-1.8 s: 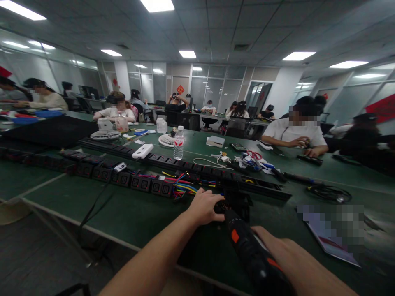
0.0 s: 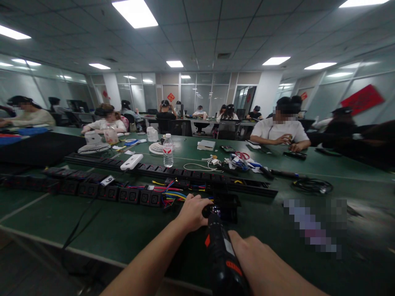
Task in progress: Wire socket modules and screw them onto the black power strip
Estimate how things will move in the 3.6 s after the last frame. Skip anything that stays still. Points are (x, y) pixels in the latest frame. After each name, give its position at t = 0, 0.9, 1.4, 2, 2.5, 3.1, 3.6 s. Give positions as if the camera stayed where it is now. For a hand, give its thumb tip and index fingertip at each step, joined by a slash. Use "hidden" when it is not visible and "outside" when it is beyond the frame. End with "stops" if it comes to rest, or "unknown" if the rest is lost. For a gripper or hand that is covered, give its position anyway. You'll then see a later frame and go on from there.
right hand: (220, 262)/(224, 248) (232, 295)/(222, 250) outside/(225, 246) (236, 290)/(225, 250) (236, 291)/(226, 254) (235, 289)/(225, 251) (239, 294)/(224, 252)

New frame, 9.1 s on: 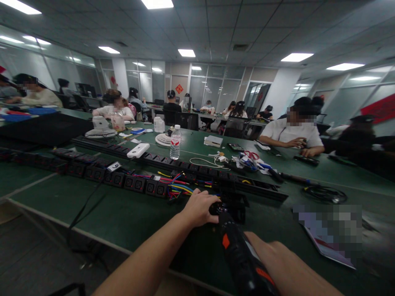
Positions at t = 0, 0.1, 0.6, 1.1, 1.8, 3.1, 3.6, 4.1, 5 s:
right hand: (247, 292)/(233, 250) (247, 292)/(233, 250) (254, 294)/(235, 246) (250, 287)/(236, 244) outside/(239, 249) outside/(235, 253) (252, 295)/(236, 248) outside/(237, 257) unknown

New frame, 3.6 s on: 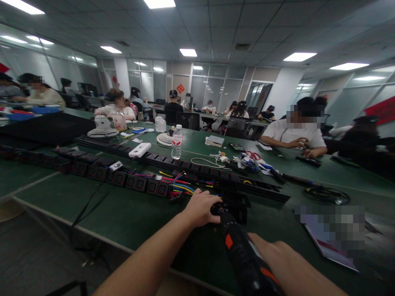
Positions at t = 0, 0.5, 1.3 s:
right hand: (254, 295)/(238, 248) outside/(239, 258) unknown

